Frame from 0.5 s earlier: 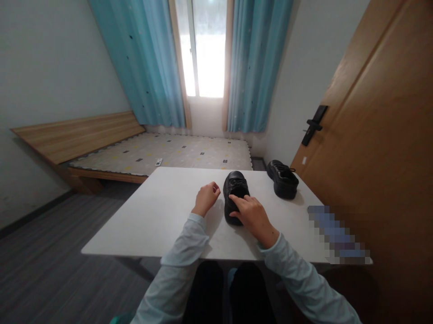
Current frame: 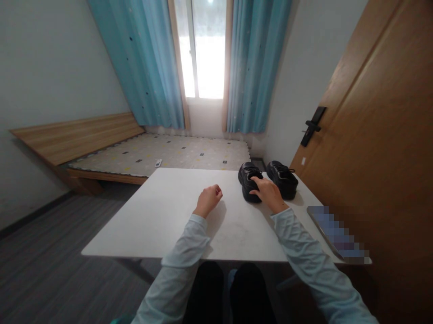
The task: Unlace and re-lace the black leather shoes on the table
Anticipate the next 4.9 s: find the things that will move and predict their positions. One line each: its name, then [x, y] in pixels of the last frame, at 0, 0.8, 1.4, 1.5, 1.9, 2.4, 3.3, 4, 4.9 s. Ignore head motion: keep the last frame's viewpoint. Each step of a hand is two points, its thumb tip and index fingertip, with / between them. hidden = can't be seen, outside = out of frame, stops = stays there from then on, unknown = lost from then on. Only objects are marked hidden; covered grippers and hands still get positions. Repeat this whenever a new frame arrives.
black leather shoe: [251, 183] [261, 178] [263, 178] [263, 178] [263, 177] [263, 177] [262, 179] [245, 187] [232, 211]
left hand: [220, 193]/[221, 194] [219, 193]/[221, 194] [220, 194]/[221, 195] [220, 194]/[221, 195] [220, 195]/[222, 196] [221, 195]/[222, 196] [222, 195]/[224, 195] [223, 186]/[223, 188] [232, 187]/[235, 186]
right hand: [251, 191]/[251, 180] [263, 184]/[263, 173] [267, 182]/[264, 172] [267, 182]/[265, 172] [265, 181]/[269, 169] [266, 183]/[268, 175] [260, 186]/[257, 178] [244, 199]/[239, 189] [230, 235]/[228, 221]

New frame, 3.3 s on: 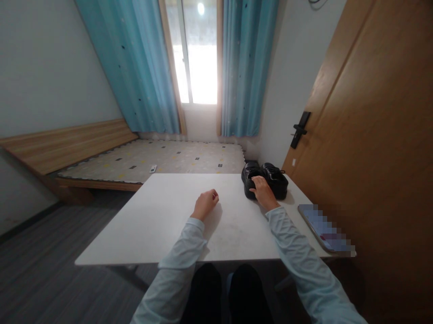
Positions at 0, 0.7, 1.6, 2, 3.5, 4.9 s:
black leather shoe: [253, 181] [237, 189] [225, 212] stops
black shoelace: [250, 170] [250, 170] [250, 170] [250, 170] [250, 170] [226, 196]
left hand: [216, 198]/[218, 198] [216, 190]/[217, 191] [225, 190]/[228, 188] [222, 187]/[226, 186] [221, 189]/[225, 187] [226, 194]/[222, 194]
right hand: [251, 188]/[248, 181] [236, 201]/[231, 191] [223, 235]/[221, 222] [224, 225]/[224, 215] [246, 192]/[245, 198] [229, 200]/[227, 197]

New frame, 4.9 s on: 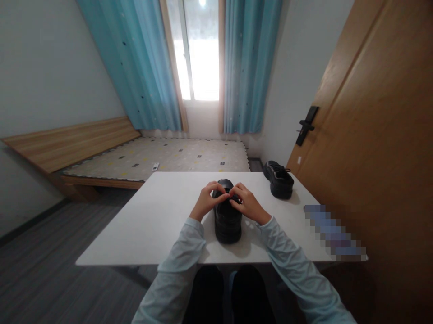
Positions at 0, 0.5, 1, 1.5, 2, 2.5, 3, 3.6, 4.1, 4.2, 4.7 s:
left hand: [229, 195]/[224, 195] [229, 201]/[228, 197] [229, 200]/[227, 198] [230, 200]/[228, 197] [228, 200]/[227, 198] [225, 199]/[224, 196] [223, 200]/[224, 193] [223, 195]/[223, 196] [213, 182]/[216, 192] [220, 186]/[221, 189] [232, 202]/[230, 191]
right hand: [232, 201]/[230, 199] [232, 201]/[230, 199] [233, 201]/[232, 198] [233, 200]/[233, 197] [232, 201]/[233, 197] [233, 198]/[234, 196] [232, 203]/[229, 198] [237, 195]/[241, 199] [242, 186]/[243, 195] [238, 187]/[241, 191] [230, 194]/[232, 194]

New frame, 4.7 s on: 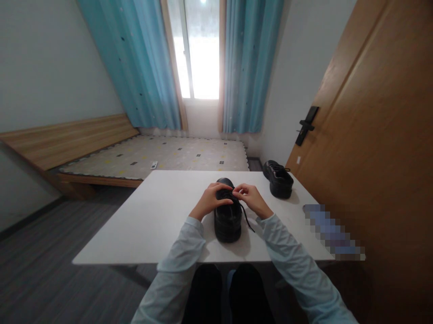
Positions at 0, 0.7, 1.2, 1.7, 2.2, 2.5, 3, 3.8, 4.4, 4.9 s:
black shoelace: [233, 196] [233, 197] [233, 195] [234, 194] [234, 194] [235, 194] [234, 193] [240, 188] [235, 187] [237, 193]
right hand: [231, 193]/[233, 194] [230, 194]/[232, 193] [231, 190]/[232, 191] [233, 195]/[230, 190] [235, 189]/[231, 190] [235, 189]/[233, 190] [234, 189]/[232, 188] [243, 182]/[246, 177] [235, 178]/[239, 178] [236, 194]/[238, 193]

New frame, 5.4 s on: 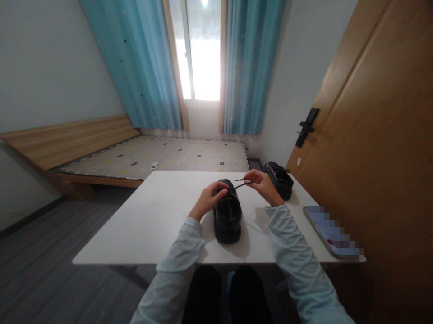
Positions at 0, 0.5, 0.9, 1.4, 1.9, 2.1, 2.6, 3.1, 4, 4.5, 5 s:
black shoelace: [239, 185] [233, 195] [229, 198] [228, 197] [228, 198] [229, 197] [227, 195] [221, 189] [222, 193] [228, 194] [233, 193]
left hand: [228, 191]/[228, 189] [228, 195]/[225, 194] [227, 195]/[225, 196] [224, 189]/[223, 191] [230, 196]/[224, 197] [229, 193]/[224, 195] [226, 195]/[222, 190] [218, 185]/[211, 181] [207, 183]/[207, 179] [219, 185]/[220, 186] [225, 190]/[225, 186]
right hand: [243, 182]/[244, 180] [238, 193]/[238, 192] [234, 204]/[231, 194] [234, 203]/[231, 193] [234, 203]/[232, 194] [234, 202]/[232, 193] [234, 203]/[232, 194] [234, 203]/[232, 193] [235, 203]/[233, 193] [236, 192]/[235, 191] [234, 192]/[236, 192]

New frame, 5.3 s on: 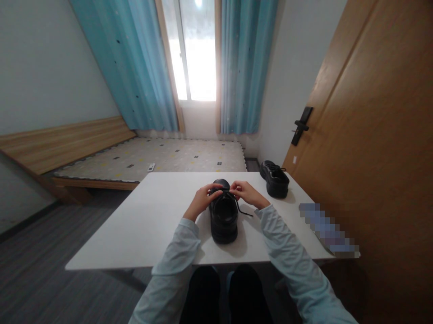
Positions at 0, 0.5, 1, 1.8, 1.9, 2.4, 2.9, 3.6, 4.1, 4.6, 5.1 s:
black shoelace: [229, 193] [230, 193] [230, 192] [235, 187] [236, 186] [237, 185] [236, 182] [237, 200] [231, 196] [227, 193] [227, 193]
left hand: [222, 192]/[223, 188] [222, 196]/[224, 187] [224, 199]/[226, 190] [224, 198]/[225, 190] [224, 199]/[225, 190] [224, 198]/[225, 190] [224, 198]/[225, 190] [219, 191]/[219, 190] [219, 193]/[217, 194] [218, 188]/[215, 192] [220, 191]/[219, 190]
right hand: [227, 192]/[231, 192] [228, 190]/[231, 191] [227, 187]/[230, 189] [243, 182]/[244, 175] [245, 181]/[246, 174] [246, 176]/[250, 172] [242, 175]/[240, 174] [243, 182]/[239, 174] [228, 201]/[223, 188] stops

